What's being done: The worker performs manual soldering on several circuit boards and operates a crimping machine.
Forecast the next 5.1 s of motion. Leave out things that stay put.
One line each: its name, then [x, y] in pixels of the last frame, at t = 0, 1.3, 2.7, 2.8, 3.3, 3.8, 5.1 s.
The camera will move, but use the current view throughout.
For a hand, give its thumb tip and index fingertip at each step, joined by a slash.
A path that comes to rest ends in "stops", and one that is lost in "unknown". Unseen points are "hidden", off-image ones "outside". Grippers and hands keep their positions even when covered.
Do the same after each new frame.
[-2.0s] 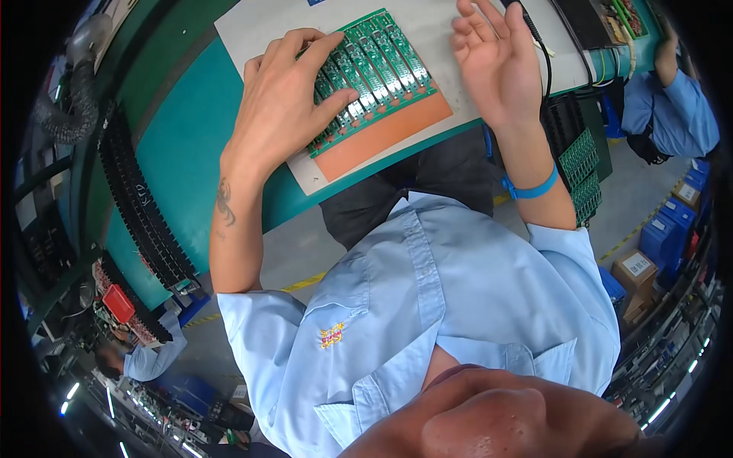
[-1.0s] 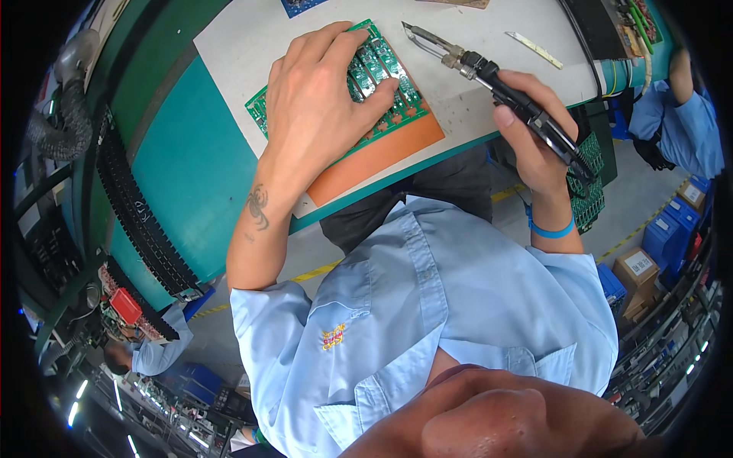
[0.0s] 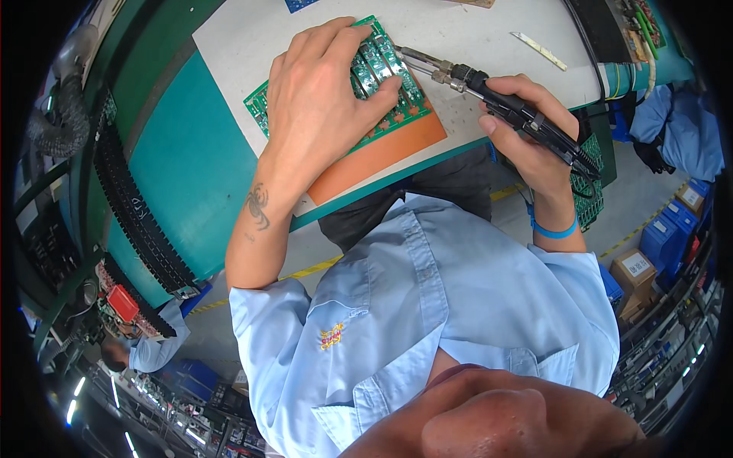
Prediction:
black soldering iron with solder feeder: [504, 103] [491, 108] [479, 113] [480, 112] [537, 53] [480, 111] [531, 76]
right hand: [483, 124]/[487, 82] [470, 129]/[471, 88] [461, 133]/[457, 93] [464, 133]/[461, 93] [499, 60]/[518, 26] [462, 133]/[462, 93] [491, 80]/[513, 38]

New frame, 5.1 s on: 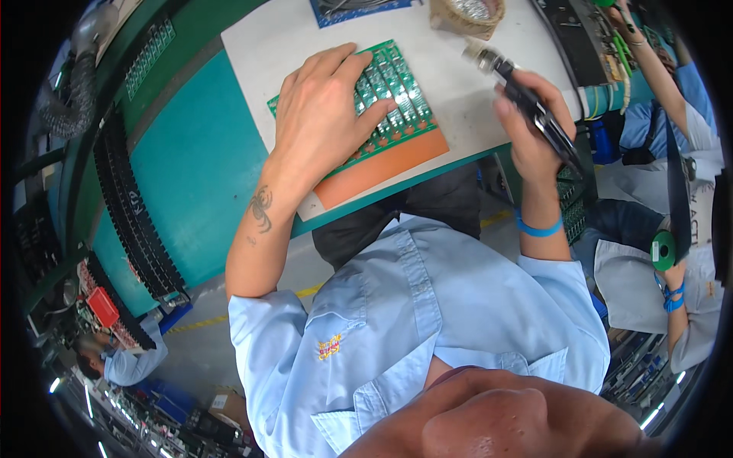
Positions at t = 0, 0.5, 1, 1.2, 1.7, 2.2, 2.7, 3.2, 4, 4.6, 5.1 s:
black soldering iron with solder feeder: [521, 97] [512, 85] [508, 84] [508, 85] [511, 87] [511, 87] [514, 87] [512, 90] [511, 93] [511, 89] [529, 101]
green circuit board panel: [149, 54] [149, 54] [149, 54] [149, 54] [149, 54] [184, 7] [191, 4] [185, 4] [165, 124] [169, 131] [169, 131]
left hand: [378, 102]/[362, 61] [373, 101]/[353, 61] [350, 89]/[320, 39] [264, 51]/[232, 24] [163, 39]/[137, 50] [170, 36]/[144, 43] [184, 22]/[157, 26] [187, 10]/[147, 21] [170, 102]/[144, 114] [343, 78]/[320, 31] [368, 107]/[344, 59]
right hand: [487, 102]/[507, 66] [476, 88]/[500, 56] [476, 87]/[497, 57] [480, 88]/[498, 61] [484, 88]/[503, 65] [485, 88]/[505, 66] [489, 92]/[509, 68] [485, 87]/[504, 67] [485, 83]/[500, 64] [488, 83]/[504, 61] [506, 98]/[519, 76]

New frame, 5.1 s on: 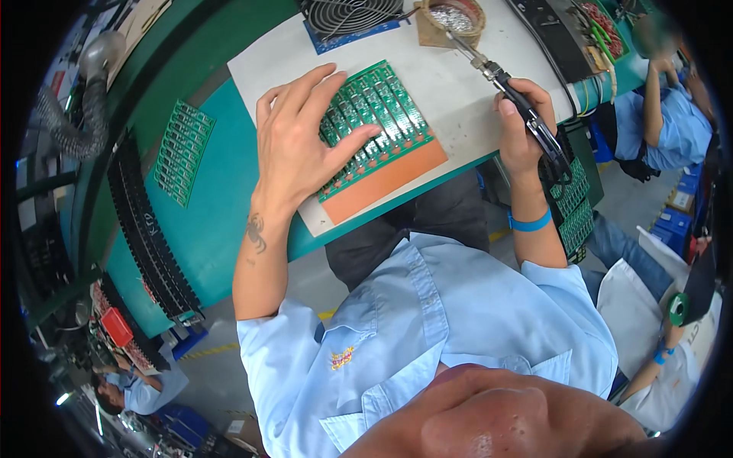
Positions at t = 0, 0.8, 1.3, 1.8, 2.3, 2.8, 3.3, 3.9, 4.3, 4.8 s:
black soldering iron with solder feeder: [518, 103] [461, 146] [455, 139] [455, 138] [463, 142] [448, 142] [460, 130] [477, 115] [499, 89] [492, 95]
left hand: [366, 125]/[340, 81] [367, 125]/[349, 91] [364, 125]/[346, 97] unknown
right hand: [496, 103]/[506, 80] [449, 171]/[442, 132] [444, 161]/[437, 126] [443, 163]/[435, 126] [451, 166]/[444, 128] [437, 165]/[428, 131] unknown

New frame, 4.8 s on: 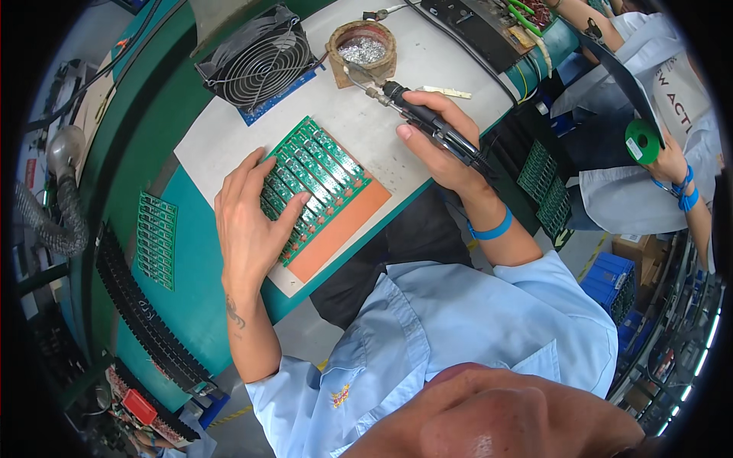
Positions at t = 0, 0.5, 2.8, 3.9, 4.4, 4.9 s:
black soldering iron with solder feeder: [421, 117] [418, 118] [375, 188] [366, 193] [371, 192] [358, 203]
right hand: [402, 132]/[406, 96] [399, 135]/[401, 101] [375, 210]/[353, 180] [364, 213]/[342, 188] [371, 216]/[347, 185] [359, 221]/[334, 197]

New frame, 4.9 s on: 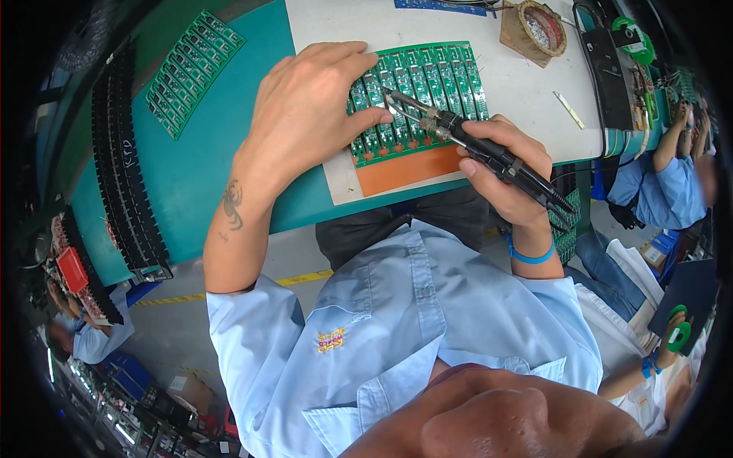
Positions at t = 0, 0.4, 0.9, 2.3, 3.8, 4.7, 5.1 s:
black soldering iron with solder feeder: [479, 149] [475, 147] [473, 148] [481, 148] [560, 113] [463, 149] [460, 148]
left hand: [370, 109]/[368, 57] [369, 108]/[367, 63] [370, 109]/[367, 62] [359, 111]/[358, 64] [361, 107]/[355, 61] [362, 113]/[357, 68] [360, 112]/[357, 67]
right hand: [463, 165]/[463, 129] [458, 164]/[456, 127] [458, 165]/[454, 129] [463, 167]/[463, 126] [531, 124]/[555, 93] [448, 168]/[444, 127] [444, 169]/[441, 131]

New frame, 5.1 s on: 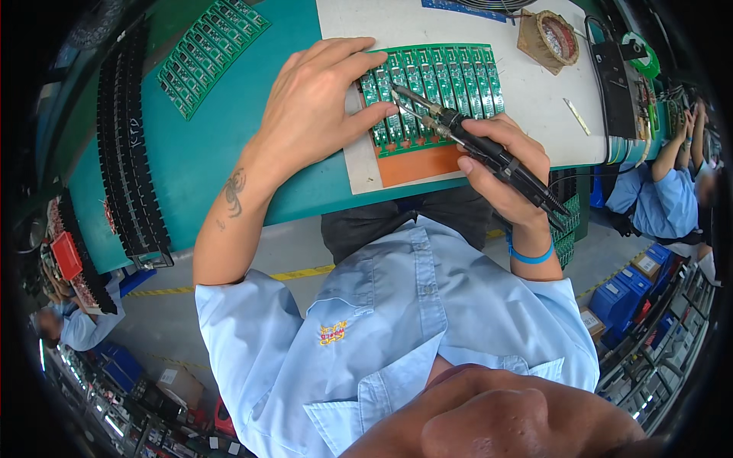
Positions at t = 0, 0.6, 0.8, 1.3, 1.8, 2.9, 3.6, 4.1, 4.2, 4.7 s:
black soldering iron with solder feeder: [479, 145] [490, 155] [482, 150] [472, 144] [472, 144] [554, 125] stops
green circuit board panel: [431, 97] [431, 97] [432, 97] [433, 98] hidden [395, 83] [416, 83] [430, 77] stops
orange backing plate: [435, 165] [437, 163] [438, 163] [439, 164] hidden [407, 140] [406, 145] [404, 137] stops
right hand: [462, 165]/[462, 128] [472, 173]/[473, 131] [466, 170]/[465, 128] [455, 162]/[452, 126] [455, 163]/[452, 127] [534, 117]/[560, 97] [535, 116]/[559, 97] [536, 114]/[560, 96] [538, 113]/[564, 96] [538, 107]/[565, 92]

